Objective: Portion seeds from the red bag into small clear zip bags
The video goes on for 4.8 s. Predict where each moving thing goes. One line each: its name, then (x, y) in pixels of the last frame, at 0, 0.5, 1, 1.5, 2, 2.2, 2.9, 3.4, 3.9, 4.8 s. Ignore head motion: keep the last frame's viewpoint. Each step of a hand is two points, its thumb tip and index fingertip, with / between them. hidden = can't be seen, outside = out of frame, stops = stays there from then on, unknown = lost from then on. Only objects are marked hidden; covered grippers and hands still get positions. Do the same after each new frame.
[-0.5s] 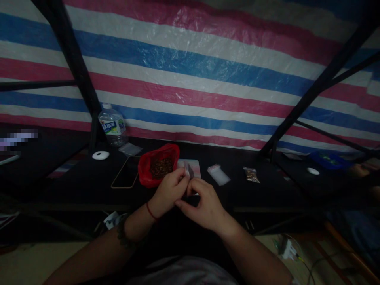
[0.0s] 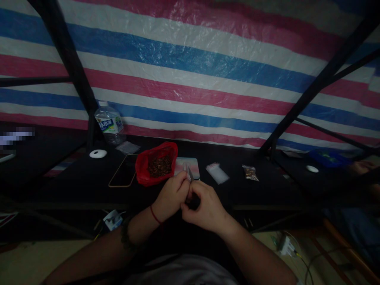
small clear zip bag: (189, 175) (195, 178) (195, 186) (194, 185) (187, 175) (182, 169) (162, 152) (161, 153) (161, 151) (215, 170)
left hand: (187, 182)/(187, 188) (196, 180)/(194, 190) (201, 192)/(195, 203) (190, 192)/(189, 200) (180, 176)/(182, 188) (170, 169)/(171, 180) (152, 157)/(148, 147) (152, 159)/(151, 150) (154, 159)/(153, 145) (189, 184)/(191, 168)
right hand: (185, 205)/(192, 202) (200, 184)/(205, 191) (191, 200)/(196, 199) (200, 187)/(202, 196) (197, 179)/(197, 164) (193, 171)/(189, 165) (169, 151)/(167, 147) (169, 145)/(166, 144) (172, 149)/(169, 147) (218, 166)/(217, 160)

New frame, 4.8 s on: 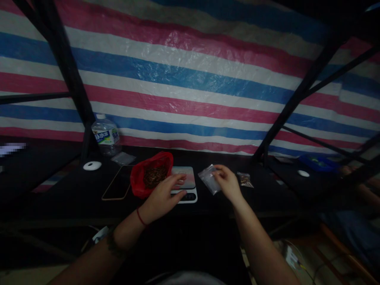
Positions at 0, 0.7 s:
left hand: (184, 193)/(186, 177) (194, 213)/(196, 207)
right hand: (213, 175)/(212, 169) (171, 241)/(163, 208)

